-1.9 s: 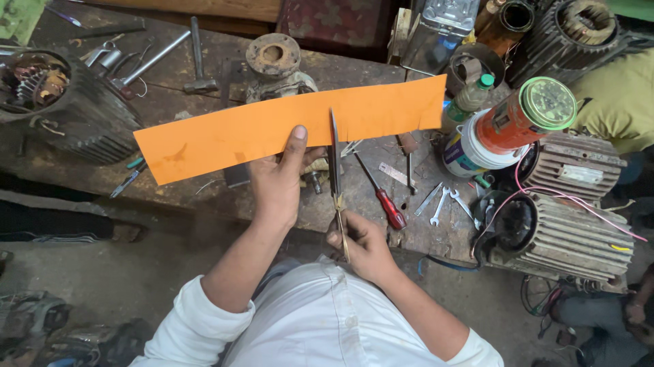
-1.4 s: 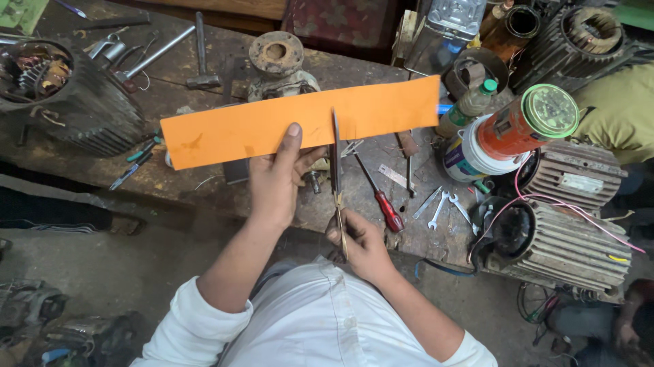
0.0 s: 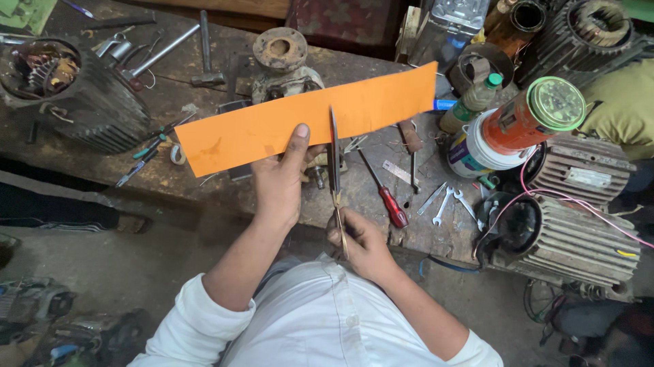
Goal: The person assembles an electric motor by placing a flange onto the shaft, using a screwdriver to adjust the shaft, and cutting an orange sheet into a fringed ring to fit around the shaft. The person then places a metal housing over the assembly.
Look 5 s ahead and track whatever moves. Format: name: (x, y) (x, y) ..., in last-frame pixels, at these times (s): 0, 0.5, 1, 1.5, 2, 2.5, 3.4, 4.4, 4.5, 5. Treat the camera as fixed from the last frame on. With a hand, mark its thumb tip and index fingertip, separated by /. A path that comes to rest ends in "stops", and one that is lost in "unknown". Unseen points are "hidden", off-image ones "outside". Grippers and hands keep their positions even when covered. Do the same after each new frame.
orange paper strip: (310, 117) (318, 120) (324, 123) (326, 123) (332, 122) (330, 122) (348, 121) (351, 117) (353, 112) (341, 117)
right hand: (328, 233)/(331, 233) (329, 233)/(332, 232) (331, 236)/(331, 235) (329, 241)/(329, 236) (329, 243)/(329, 236) (325, 241)/(331, 234) (329, 246)/(331, 234) (327, 239)/(333, 232) stops

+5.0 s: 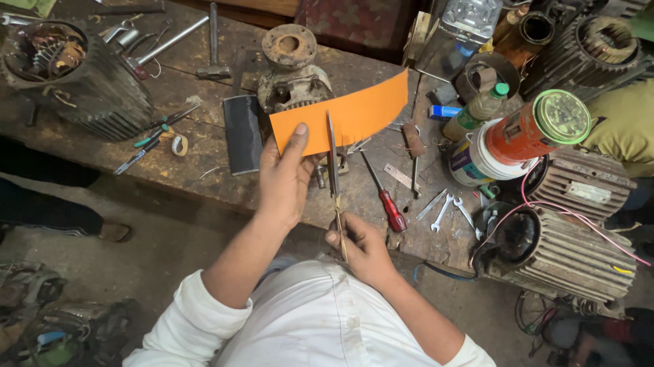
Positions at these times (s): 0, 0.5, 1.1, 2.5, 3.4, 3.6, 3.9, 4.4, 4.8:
orange paper strip: (347, 117) (352, 119) (352, 129) (341, 120) (346, 129) (298, 113) (323, 145) (419, 163) (271, 203)
brass-handled scissors: (336, 198) (335, 200) (328, 206) (334, 198) (337, 215) (382, 224) (418, 212) (411, 208) (411, 208)
left hand: (299, 131)/(307, 122) (295, 129)/(305, 118) (296, 130)/(302, 115) (309, 132)/(318, 133) (303, 135)/(308, 142) (245, 123)/(258, 114) (250, 151)/(269, 137) (326, 187)/(334, 188) (282, 256)/(287, 241)
right hand: (325, 234)/(334, 236) (326, 238)/(334, 240) (323, 247)/(327, 236) (329, 239)/(335, 241) (345, 259)/(347, 234) (387, 246)/(392, 232) (416, 224)/(433, 208) (403, 169)/(411, 151) (351, 204)/(335, 170)

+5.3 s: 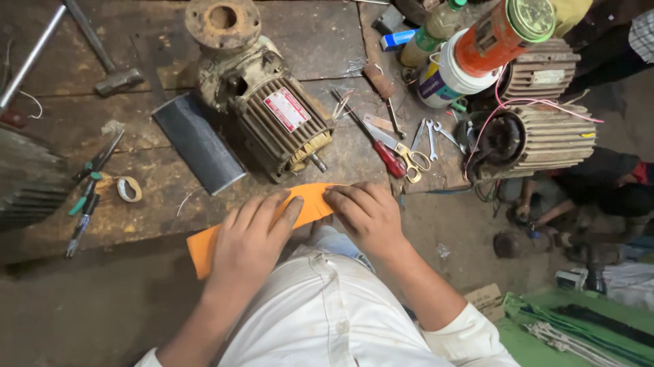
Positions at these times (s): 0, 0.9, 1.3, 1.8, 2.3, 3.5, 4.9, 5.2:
orange paper strip: (305, 202) (313, 155) (299, 157) (300, 149) (294, 157) (304, 169) (299, 156) (300, 156)
left hand: (287, 228)/(295, 200) (298, 194)/(294, 166) (294, 175)/(284, 157) (294, 172)/(271, 165) (290, 175)/(276, 169) (276, 180)/(264, 178) (287, 186)/(269, 174) (287, 184)/(275, 168)
right hand: (330, 210)/(326, 191) (337, 155)/(327, 144) (321, 153)/(308, 143) (325, 150)/(319, 140) (333, 195)/(330, 225) (333, 162)/(329, 151) (318, 151)/(323, 147) (318, 155)/(325, 146)

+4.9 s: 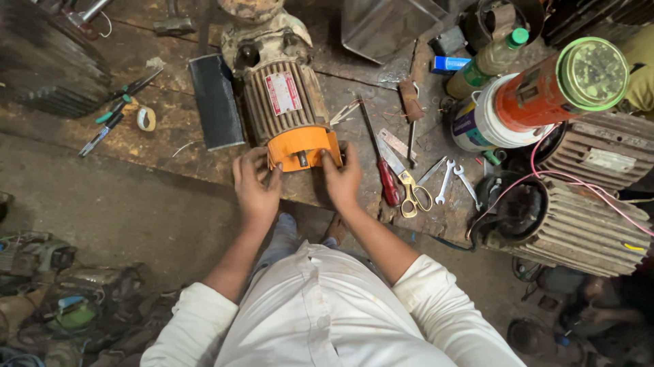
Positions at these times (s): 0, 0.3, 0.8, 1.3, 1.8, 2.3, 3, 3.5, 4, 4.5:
orange paper strip: (302, 146) (301, 146) (301, 146) (300, 146) (300, 145) (301, 145) (278, 169) (280, 174) (331, 177) (328, 168)
brass-handled scissors: (406, 178) (406, 178) (406, 178) (406, 178) (406, 178) (406, 178) (406, 178) (406, 178) (404, 177) (423, 195)
left hand: (278, 169)/(264, 151) (275, 166)/(266, 146) (272, 163)/(271, 142) (272, 164)/(278, 140) (269, 162)/(278, 139) (270, 163)/(279, 139) (350, 191)/(345, 165) (359, 192)/(351, 181) (352, 167)/(345, 162) (353, 158)/(344, 151)
right hand: (324, 149)/(331, 147) (323, 152)/(334, 147) (320, 154)/(332, 141) (318, 156)/(326, 157) (319, 149)/(330, 156) (323, 147)/(327, 141) (349, 203)/(342, 189) (373, 202)/(377, 201) (406, 200)/(417, 187) (419, 216)/(413, 214)

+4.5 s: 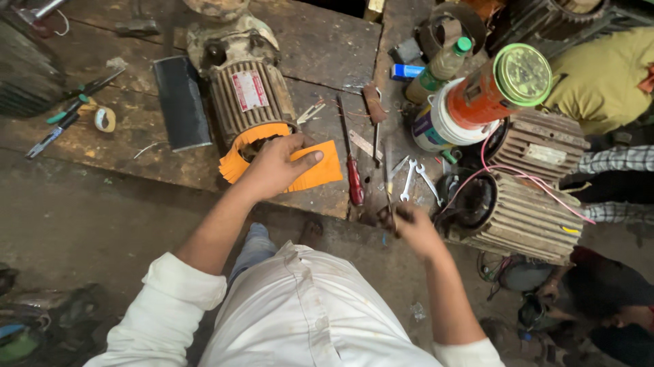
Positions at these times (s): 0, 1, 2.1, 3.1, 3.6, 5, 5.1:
orange paper strip: (296, 166) (300, 176) (291, 175) (280, 154) (284, 158) (278, 144) (279, 144)
brass-handled scissors: (389, 194) (346, 203) (394, 160) stops
left hand: (320, 155)/(311, 150) (325, 164)/(317, 153) (269, 160)/(255, 141) (261, 169)/(246, 142) (244, 165)/(234, 154) (261, 152)/(269, 132) (264, 152)/(272, 131)
right hand: (386, 214)/(381, 213) (346, 237)/(350, 222) (312, 184)/(308, 185) (297, 168)/(296, 163) (308, 164)/(311, 155) (289, 162)/(301, 147) (289, 164)/(292, 153)

